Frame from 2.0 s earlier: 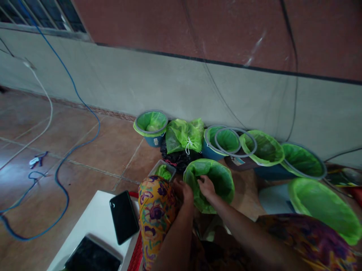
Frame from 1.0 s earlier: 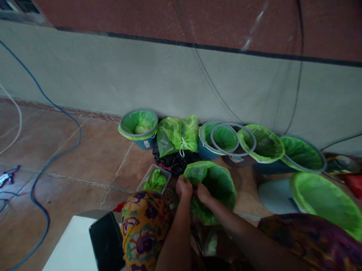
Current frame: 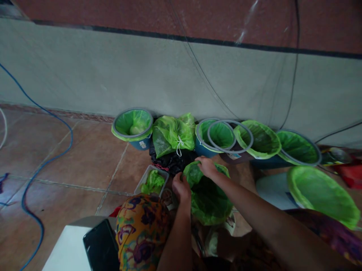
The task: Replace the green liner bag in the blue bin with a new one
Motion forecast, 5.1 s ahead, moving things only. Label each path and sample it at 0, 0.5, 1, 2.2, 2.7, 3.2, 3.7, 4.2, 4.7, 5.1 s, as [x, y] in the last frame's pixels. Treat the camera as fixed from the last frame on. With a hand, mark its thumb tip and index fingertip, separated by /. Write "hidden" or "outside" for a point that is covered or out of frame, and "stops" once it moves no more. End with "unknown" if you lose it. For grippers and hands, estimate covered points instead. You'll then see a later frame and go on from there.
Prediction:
left hand: [183, 178]/[182, 173] [184, 183]/[179, 173] [184, 160]/[185, 161] [197, 160]/[191, 152] [199, 163]/[199, 162] [197, 166]/[195, 158] [223, 216]/[222, 207] [216, 230]/[216, 225] [199, 219]/[202, 210] [198, 219]/[199, 211]
right hand: [199, 164]/[195, 162] [202, 165]/[199, 156] [228, 163]/[225, 162] [224, 158]/[221, 157] [212, 166]/[210, 165] [215, 168]/[215, 160] [247, 196]/[239, 193] [238, 218]/[231, 215] [222, 212]/[218, 213] unknown

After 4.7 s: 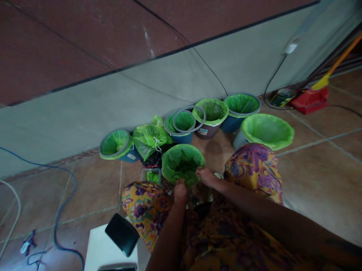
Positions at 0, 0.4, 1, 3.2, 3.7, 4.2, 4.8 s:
left hand: [183, 188]/[185, 182] [183, 188]/[184, 183] [188, 185]/[191, 183] [202, 184]/[200, 179] unknown

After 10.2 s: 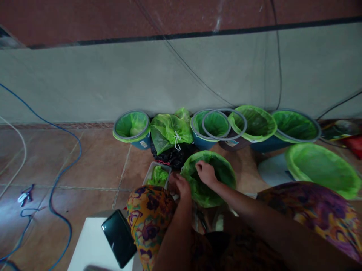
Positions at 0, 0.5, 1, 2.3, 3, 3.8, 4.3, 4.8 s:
green liner bag: [209, 179] [209, 180] [209, 181] [207, 166] stops
right hand: [197, 165]/[195, 167] [186, 166]/[184, 168] [187, 164]/[185, 168] [196, 184]/[192, 181] [194, 186]/[192, 185] [202, 185]/[196, 178] unknown

